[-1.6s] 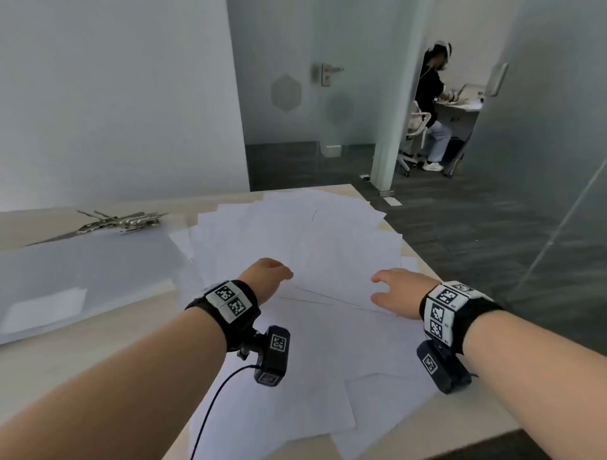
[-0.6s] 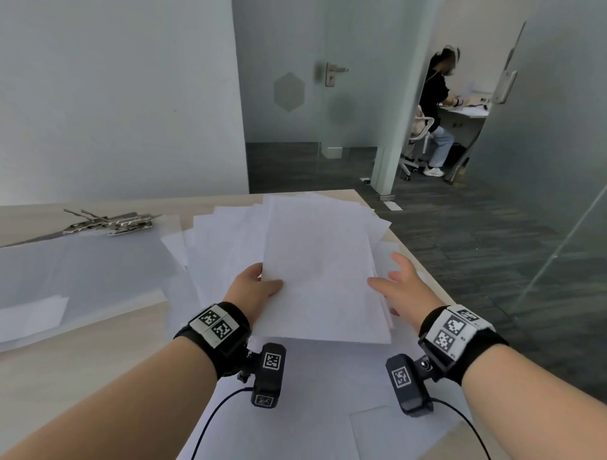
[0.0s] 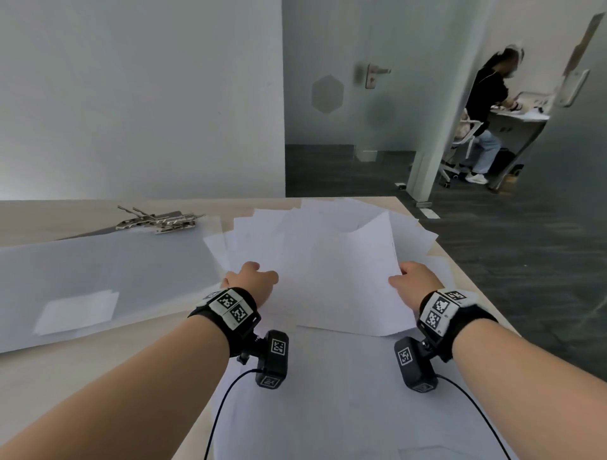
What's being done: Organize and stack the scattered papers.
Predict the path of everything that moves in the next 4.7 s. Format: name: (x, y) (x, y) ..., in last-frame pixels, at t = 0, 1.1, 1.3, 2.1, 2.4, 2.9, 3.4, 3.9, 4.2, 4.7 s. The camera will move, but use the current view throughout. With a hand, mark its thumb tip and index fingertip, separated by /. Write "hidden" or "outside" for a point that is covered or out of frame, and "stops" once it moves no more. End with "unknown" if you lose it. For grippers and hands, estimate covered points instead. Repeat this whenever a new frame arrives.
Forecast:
stack of white paper sheets: (343, 277) (298, 315) (288, 313) (342, 357) (348, 362) (354, 354) (355, 305) (383, 240) (389, 237) (410, 292)
left hand: (277, 278)/(259, 267) (260, 308)/(256, 302) (244, 312)/(243, 300) (288, 340)/(294, 321) (295, 339)/(299, 322) (295, 339)/(303, 323) (312, 307)/(311, 281) (326, 264)/(320, 250) (328, 256)/(327, 249) (271, 292)/(264, 266)
right hand: (393, 281)/(387, 283) (335, 303)/(332, 294) (365, 296)/(369, 285) (410, 307)/(406, 317) (398, 321)/(402, 328) (402, 324)/(394, 315) (399, 306)/(393, 285) (409, 266)/(410, 259) (414, 283)/(416, 272) (443, 306)/(446, 303)

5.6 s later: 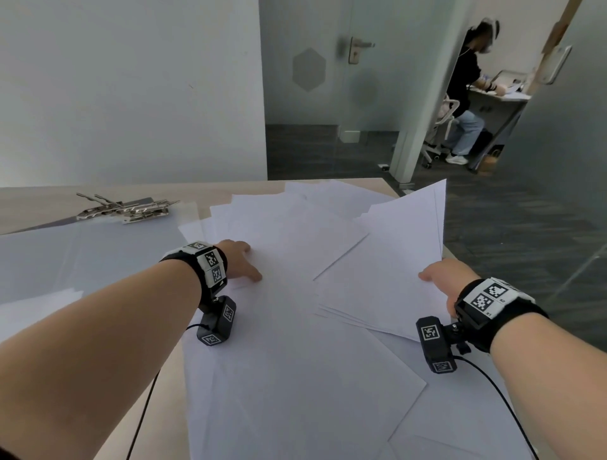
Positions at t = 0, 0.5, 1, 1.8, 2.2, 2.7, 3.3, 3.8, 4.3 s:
stack of white paper sheets: (391, 267) (388, 264) (397, 264) (388, 262) (383, 259) (381, 247) (356, 239) (382, 223) (369, 301)
fanned bunch of white sheets: (280, 247) (289, 239) (307, 237) (300, 230) (249, 195) (125, 147) outside (92, 81) (203, 429)
left hand: (259, 274)/(243, 248) (252, 258)/(235, 250) (259, 246)/(233, 235) (247, 231)/(224, 229) (205, 199)/(201, 201) (116, 146)/(117, 150) outside (39, 18)/(19, 10) (196, 268)/(172, 269)
right hand: (425, 277)/(437, 273) (421, 276)/(429, 271) (432, 278)/(440, 275) (420, 276)/(425, 274) (424, 272)/(423, 270) (418, 265)/(417, 253) (395, 258)/(397, 246) (382, 277)/(374, 267) (373, 286)/(369, 313)

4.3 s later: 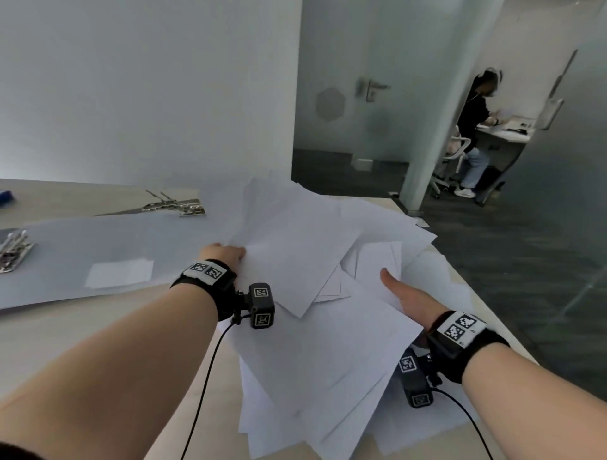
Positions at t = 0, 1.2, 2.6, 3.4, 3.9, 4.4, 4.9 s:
stack of white paper sheets: (375, 275) (363, 343) (346, 319) (329, 304) (331, 310) (328, 322) (347, 281)
fanned bunch of white sheets: (294, 280) (305, 294) (268, 191) hidden hidden hidden hidden
left hand: (245, 247)/(223, 249) (252, 268)/(237, 278) (231, 207)/(231, 210) (283, 285)/(274, 294) (282, 266)/(273, 285) (300, 257)/(284, 286) (267, 254)/(259, 260)
right hand: (378, 261)/(374, 286) (387, 325)/(375, 320) (390, 313)/(387, 307) (384, 309)/(379, 304) (368, 304)/(365, 300) (361, 313)/(354, 309) (390, 287)/(385, 274)

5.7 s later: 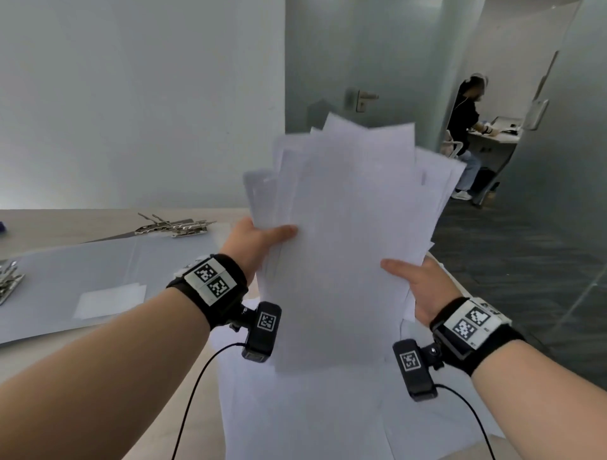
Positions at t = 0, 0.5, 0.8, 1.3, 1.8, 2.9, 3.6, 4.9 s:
stack of white paper sheets: (343, 247) (340, 264) (340, 265) (237, 282) (127, 348) (110, 341) stops
pile of white paper sheets: (322, 413) (322, 413) (322, 413) (322, 413) (322, 413) (314, 400) (316, 380) (376, 389)
left hand: (296, 232)/(292, 221) (299, 250)/(292, 227) (304, 279)/(298, 257) (192, 281)/(193, 270) (60, 338)/(60, 332) (247, 322)/(246, 321) (268, 327)/(264, 319) (317, 321)/(316, 313)
right hand: (381, 262)/(378, 250) (378, 266)/(378, 250) (361, 272)/(365, 264) (332, 256)/(323, 259) (294, 294)/(290, 301) (342, 326)/(348, 331) (436, 319)/(444, 323) (424, 320)/(421, 321)

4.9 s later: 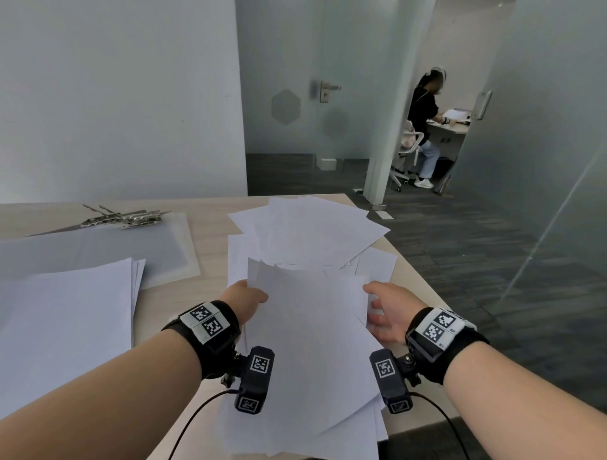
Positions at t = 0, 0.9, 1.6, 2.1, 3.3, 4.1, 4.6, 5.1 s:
pile of white paper sheets: (308, 351) (269, 325) (271, 229) (268, 275) (58, 329) stops
loose bunch of white sheets: (313, 239) (313, 239) (313, 239) (313, 239) (313, 239) (298, 268) (295, 295) (290, 306)
left hand: (265, 298)/(266, 292) (224, 281)/(223, 265) (221, 249)/(222, 244) (212, 277)/(218, 261) (171, 285)/(171, 267) (252, 256)/(238, 248) (246, 285)/(228, 272) (226, 304)/(224, 294)
right hand: (364, 291)/(362, 293) (313, 307)/(310, 295) (290, 253)/(301, 255) (286, 278)/(283, 273) (269, 282)/(270, 286) (309, 280)/(320, 255) (313, 313)/(321, 291) (341, 316)/(343, 279)

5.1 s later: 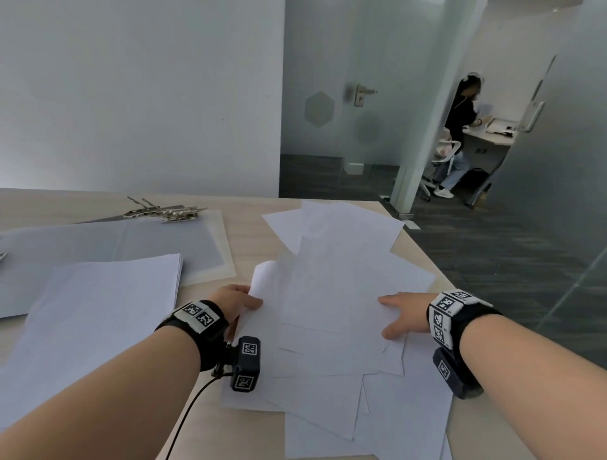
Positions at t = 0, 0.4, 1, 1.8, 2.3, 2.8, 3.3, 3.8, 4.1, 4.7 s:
loose bunch of white sheets: (327, 318) (305, 322) (291, 310) (291, 319) (290, 319) (291, 316) (289, 324) (289, 326) (300, 331) (294, 312)
pair of white paper sheets: (408, 408) (408, 408) (408, 408) (390, 378) (394, 380) (412, 254) (310, 257) hidden hidden hidden
left hand: (262, 310)/(260, 298) (258, 291)/(252, 304) (254, 308)/(253, 297) (256, 309)/(254, 296) (257, 308)/(253, 297) (254, 306)/(249, 299) (237, 256)/(245, 291) (254, 311)/(254, 303) (258, 310)/(259, 304) (258, 308)/(265, 303)
right hand: (381, 334)/(381, 294) (358, 343)/(333, 306) (400, 309)/(409, 283) (375, 319)/(393, 305) (392, 325)/(396, 317) (468, 235)/(465, 241) (347, 285)/(338, 283) (314, 344)/(320, 342) (340, 269)/(348, 276) (319, 260)/(341, 251)

